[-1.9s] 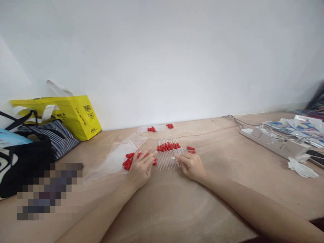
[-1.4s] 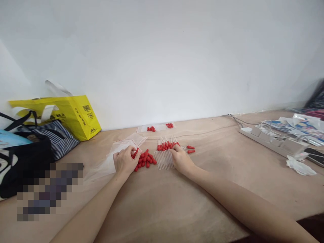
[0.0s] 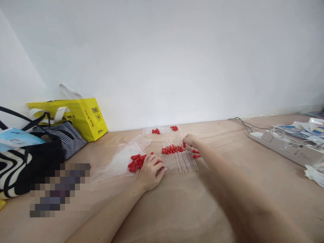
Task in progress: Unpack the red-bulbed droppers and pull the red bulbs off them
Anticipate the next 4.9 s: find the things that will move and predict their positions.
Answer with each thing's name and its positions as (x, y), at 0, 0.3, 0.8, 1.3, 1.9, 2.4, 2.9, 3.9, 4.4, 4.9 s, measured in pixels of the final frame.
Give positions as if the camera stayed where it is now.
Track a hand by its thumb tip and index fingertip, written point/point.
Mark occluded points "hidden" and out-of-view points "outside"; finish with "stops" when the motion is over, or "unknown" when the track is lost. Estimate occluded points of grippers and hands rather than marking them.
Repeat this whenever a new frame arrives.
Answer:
red rubber bulb: hidden (176, 156) (168, 167) (171, 170) (170, 170) (142, 155) (134, 162) hidden hidden hidden
clear glass dropper tube: hidden (185, 151) (176, 166) (177, 170) (176, 170) (178, 160) (179, 160) hidden hidden hidden
red-bulbed glass dropper: hidden hidden hidden hidden hidden hidden hidden (182, 144) (173, 166) (173, 167)
left hand: (165, 168)/(165, 170) (169, 170)/(170, 160) (168, 167)/(170, 166) (169, 170)/(173, 171) (167, 170)/(173, 172) (146, 154)/(145, 153) (142, 163)/(138, 163) (139, 156)/(136, 158) (170, 168)/(172, 167) (170, 168)/(172, 166)

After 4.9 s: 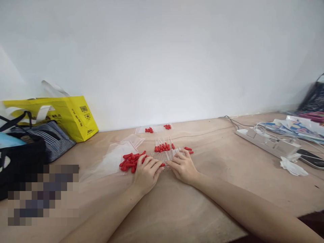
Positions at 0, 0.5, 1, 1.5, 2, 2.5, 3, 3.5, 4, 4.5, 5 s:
red-bulbed glass dropper: (165, 165) (165, 168) (152, 164) (155, 164) (155, 164) (167, 156) (188, 149) stops
red rubber bulb: (173, 146) (173, 146) (173, 146) (173, 146) (173, 146) (173, 146) (173, 146) (172, 146) (171, 146) (160, 165) (164, 167)
clear glass dropper tube: (171, 140) (171, 140) (171, 140) (171, 140) (171, 140) (171, 140) (171, 140) (170, 140) (176, 138) (169, 163) (170, 166)
left hand: (162, 166)/(164, 164) (158, 167)/(164, 169) (150, 167)/(154, 168) (155, 166)/(154, 164) (157, 166)/(154, 163) (158, 168)/(157, 160) (157, 167)/(158, 167) (156, 168)/(159, 168) (157, 168)/(161, 158) (160, 166)/(164, 165) (163, 168)/(167, 163)
right hand: (170, 165)/(165, 164) (170, 167)/(168, 169) (179, 158)/(176, 157) (173, 155)/(169, 156) (164, 156)/(162, 156) (170, 156)/(167, 157) (190, 144)/(188, 144) (171, 148)/(172, 146) (174, 141)/(173, 141) (170, 165)/(168, 164) (171, 166)/(165, 165)

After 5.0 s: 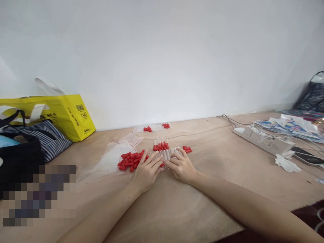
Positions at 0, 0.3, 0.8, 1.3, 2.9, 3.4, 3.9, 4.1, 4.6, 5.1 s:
red rubber bulb: (163, 165) (163, 168) (163, 168) (161, 168) (115, 155) hidden hidden hidden hidden hidden
red rubber bulb: hidden hidden hidden hidden (169, 146) (171, 139) (160, 164) (160, 166) (163, 168) (163, 169)
clear glass dropper tube: hidden hidden hidden hidden hidden (174, 128) (169, 162) (169, 164) (169, 167) (168, 169)
left hand: (162, 167)/(165, 162) (160, 166)/(164, 168) (155, 168)/(162, 171) (155, 169)/(160, 172) (123, 153)/(120, 155) (118, 151)/(118, 151) (160, 167)/(162, 168) (159, 166)/(161, 165) (161, 167)/(164, 168) (158, 169)/(163, 170)
right hand: (170, 164)/(164, 164) (171, 164)/(166, 166) (171, 165)/(165, 166) (169, 165)/(165, 167) (166, 142)/(168, 140) (172, 130)/(172, 129) (173, 160)/(173, 160) (171, 164)/(171, 162) (170, 166)/(167, 168) (170, 168)/(169, 169)

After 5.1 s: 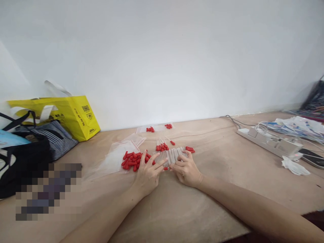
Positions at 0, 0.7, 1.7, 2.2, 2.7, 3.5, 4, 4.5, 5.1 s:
red rubber bulb: (166, 169) (165, 168) (153, 159) (130, 151) (137, 155) hidden hidden hidden hidden
clear glass dropper tube: (171, 169) (171, 169) (180, 154) (175, 140) (173, 156) hidden hidden hidden hidden
red rubber bulb: (173, 142) (173, 142) (173, 142) (173, 142) (173, 142) (170, 157) (168, 168) (166, 166) (168, 168)
clear glass dropper tube: hidden hidden hidden hidden hidden hidden (180, 164) (175, 164) (173, 167)
left hand: (161, 169)/(166, 170) (160, 168)/(165, 171) (152, 160)/(154, 156) (131, 152)/(129, 148) (140, 155)/(138, 155) (129, 151)/(127, 148) (168, 171)/(169, 162) (165, 166)/(167, 166) (167, 168)/(170, 165)
right hand: (173, 168)/(171, 169) (173, 168)/(171, 169) (183, 159)/(177, 154) (177, 142)/(175, 144) (171, 150)/(172, 149) (168, 137)/(170, 136) (173, 170)/(175, 166) (177, 167)/(176, 165) (174, 167)/(170, 167)

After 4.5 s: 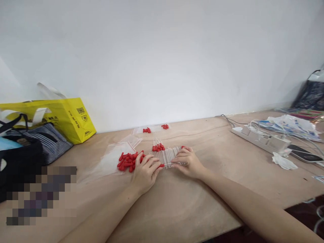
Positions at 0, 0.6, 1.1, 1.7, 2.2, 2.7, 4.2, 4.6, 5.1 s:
red rubber bulb: (161, 165) (163, 168) (163, 168) (164, 170) (154, 169) (153, 164) (130, 151) (125, 153) hidden
clear glass dropper tube: (171, 164) (169, 167) (168, 167) (169, 169) (174, 164) (188, 144) (182, 154) (181, 154) hidden
left hand: (160, 166)/(162, 166) (163, 168)/(166, 165) (162, 168)/(165, 167) (161, 169)/(164, 171) (154, 168)/(156, 171) (153, 164)/(154, 161) (130, 152)/(129, 151) (125, 151)/(125, 152) (124, 152)/(123, 152)
right hand: (173, 166)/(172, 164) (170, 166)/(166, 167) (167, 168)/(165, 167) (169, 168)/(169, 170) (175, 165)/(174, 165) (190, 145)/(187, 143) (185, 146)/(183, 147) (182, 149)/(180, 149) (171, 144)/(172, 140)

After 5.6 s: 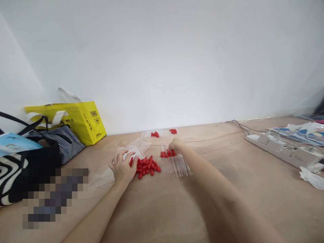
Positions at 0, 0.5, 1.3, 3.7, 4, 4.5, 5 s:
red rubber bulb: (176, 156) (181, 159) (175, 174) (130, 156) (132, 157) (132, 160) hidden
clear glass dropper tube: hidden (186, 150) (183, 174) hidden (170, 158) hidden hidden
red-bulbed glass dropper: hidden hidden hidden hidden hidden (171, 152) (174, 145)
left hand: (135, 156)/(134, 154) (156, 164)/(156, 159) (173, 174)/(175, 174) (132, 158)/(130, 156) (135, 159)/(132, 158) (133, 157)/(132, 156) (138, 158)/(138, 156)

